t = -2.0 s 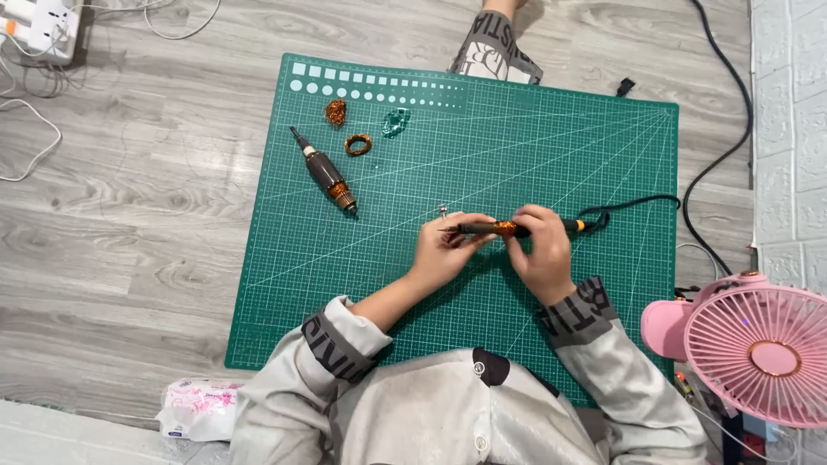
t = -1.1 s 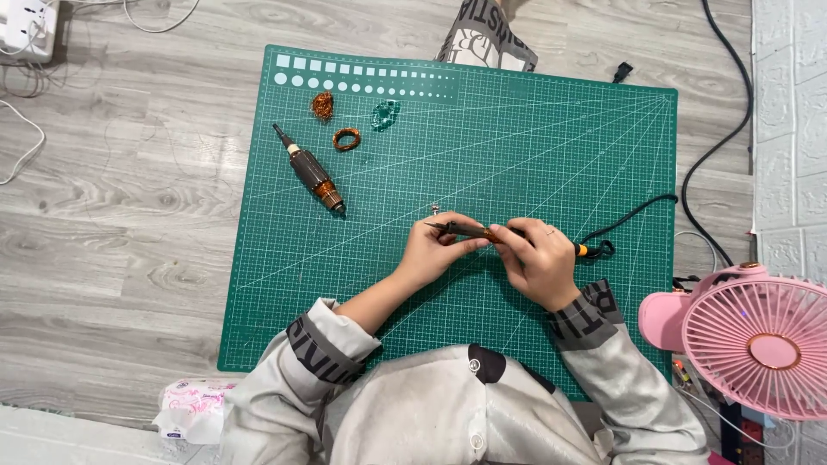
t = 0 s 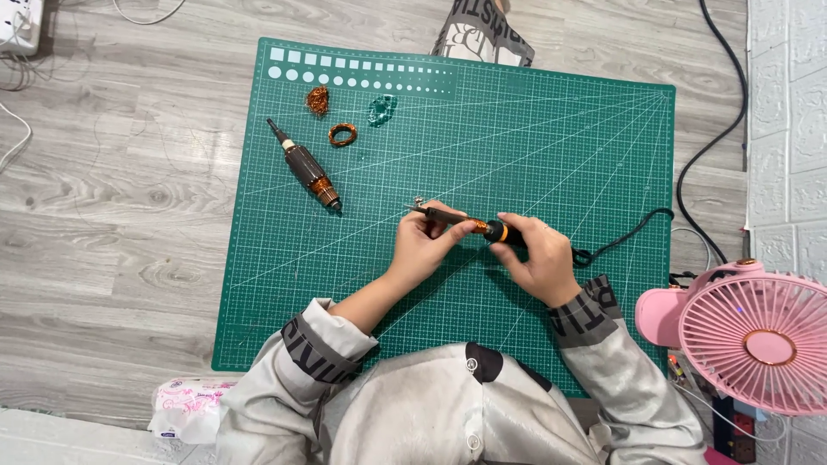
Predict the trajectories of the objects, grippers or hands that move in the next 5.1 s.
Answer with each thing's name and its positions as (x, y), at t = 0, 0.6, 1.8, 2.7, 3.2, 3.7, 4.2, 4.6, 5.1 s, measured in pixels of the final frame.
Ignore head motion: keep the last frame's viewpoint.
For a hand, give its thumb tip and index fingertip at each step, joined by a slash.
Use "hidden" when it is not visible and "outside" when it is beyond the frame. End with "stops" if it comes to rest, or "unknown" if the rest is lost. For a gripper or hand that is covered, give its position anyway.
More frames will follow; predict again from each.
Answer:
black and orange soldering iron wrapped with copper wire: (495, 231) (495, 224) (503, 227) (501, 229) (497, 226) (503, 225) (508, 229) (511, 239) (512, 226)
left hand: (475, 225)/(466, 218) (472, 223)/(461, 219) (473, 228)/(462, 230) (475, 230)/(475, 214) (471, 227)/(468, 213) (466, 221)/(464, 209) (472, 224)/(475, 208) (477, 236)/(483, 220) (478, 235)/(477, 214)
right hand: (489, 245)/(502, 217) (496, 234)/(502, 210) (510, 238)/(508, 211) (508, 238)/(509, 215) (502, 233)/(514, 220) (507, 240)/(513, 217) (519, 239)/(511, 223) (511, 256)/(523, 232) (513, 237)/(521, 203)

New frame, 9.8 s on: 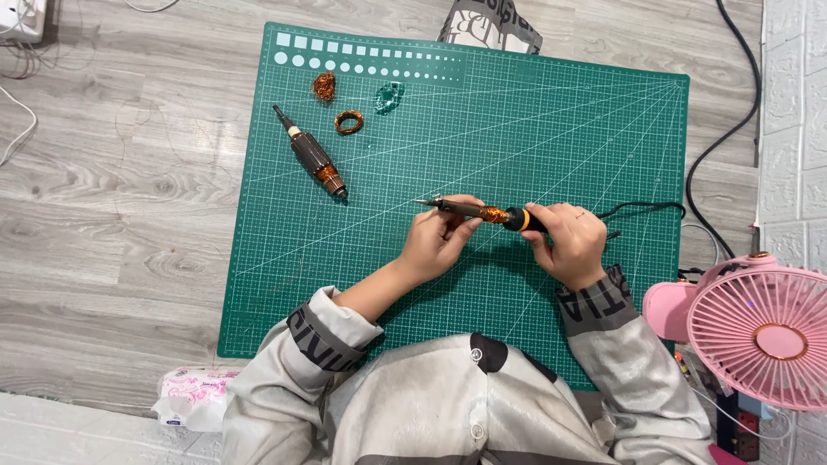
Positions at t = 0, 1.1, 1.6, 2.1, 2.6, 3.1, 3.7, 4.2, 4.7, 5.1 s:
left hand: (478, 217)/(483, 204) (483, 221)/(482, 204) (473, 212)/(478, 201) (480, 212)/(491, 229) (479, 216)/(480, 196) (483, 221)/(483, 202) (480, 210)/(485, 200) (479, 216)/(481, 208) (476, 213)/(471, 208) (475, 206)/(476, 203)

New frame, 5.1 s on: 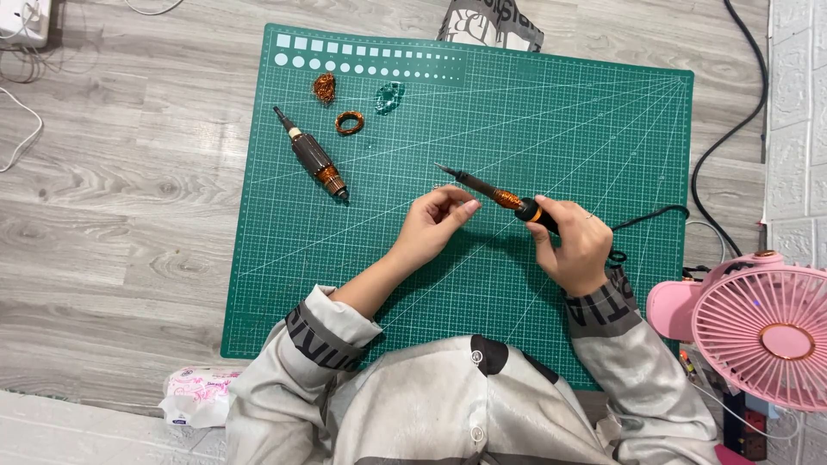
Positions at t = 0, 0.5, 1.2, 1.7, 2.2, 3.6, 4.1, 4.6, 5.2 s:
black and orange soldering iron wrapped with copper wire: (529, 209) (520, 223) (526, 209) (527, 206) (529, 209) (527, 222) (522, 221) (517, 222) (515, 223)
left hand: (474, 206)/(475, 203) (480, 213)/(480, 213) (486, 227)/(488, 225) (484, 225)/(485, 221) (479, 216)/(484, 217) (483, 222)/(488, 204) (484, 220)/(483, 204) (482, 215)/(460, 233) (489, 216)/(447, 242)
right hand: (524, 222)/(536, 193) (503, 245)/(526, 209) (534, 204)/(533, 193) (530, 209)/(534, 190) (524, 224)/(538, 193) (530, 237)/(532, 206) (516, 230)/(533, 209) (514, 235)/(519, 204) (512, 234)/(527, 213)

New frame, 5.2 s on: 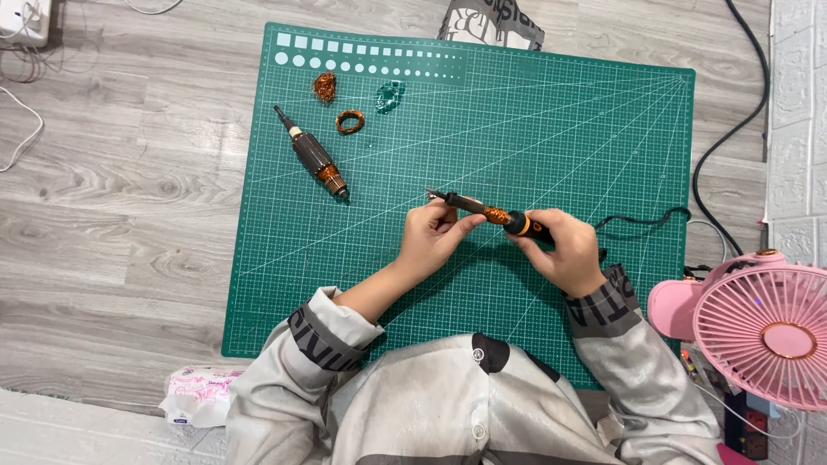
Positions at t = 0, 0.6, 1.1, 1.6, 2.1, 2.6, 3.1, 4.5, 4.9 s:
left hand: (489, 215)/(447, 241) (489, 223)/(482, 209) (490, 224)/(487, 206) (488, 217)/(485, 204) (489, 222)/(488, 202) (486, 217)/(484, 201) (486, 218)/(478, 199) stops

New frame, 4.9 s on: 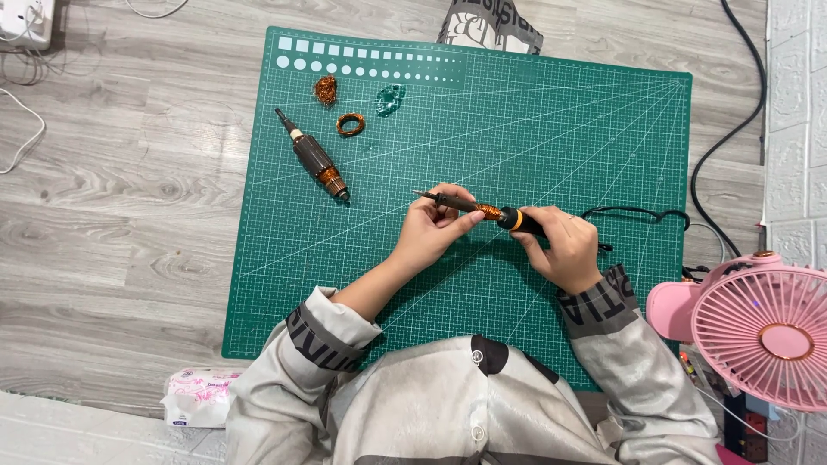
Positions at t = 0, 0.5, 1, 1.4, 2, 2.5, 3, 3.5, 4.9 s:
black and orange soldering iron wrapped with copper wire: (509, 218) (508, 218) (506, 210) (510, 209) (511, 209) (511, 208) (508, 206) (515, 200) (507, 211)
left hand: (481, 217)/(473, 201) (484, 216)/(475, 201) (483, 209)/(476, 198) (489, 206)/(479, 197) (490, 207)/(482, 196) (489, 205)/(482, 196) (485, 205)/(479, 196) (475, 201)/(465, 188) (472, 201)/(468, 199)
right hand: (512, 229)/(522, 207) (511, 230)/(521, 206) (514, 222)/(519, 199) (515, 363)/(482, 354) (490, 281)/(467, 270) (496, 302)/(480, 278) (500, 211)/(501, 176) (524, 211)/(530, 193) (515, 223)/(516, 203)

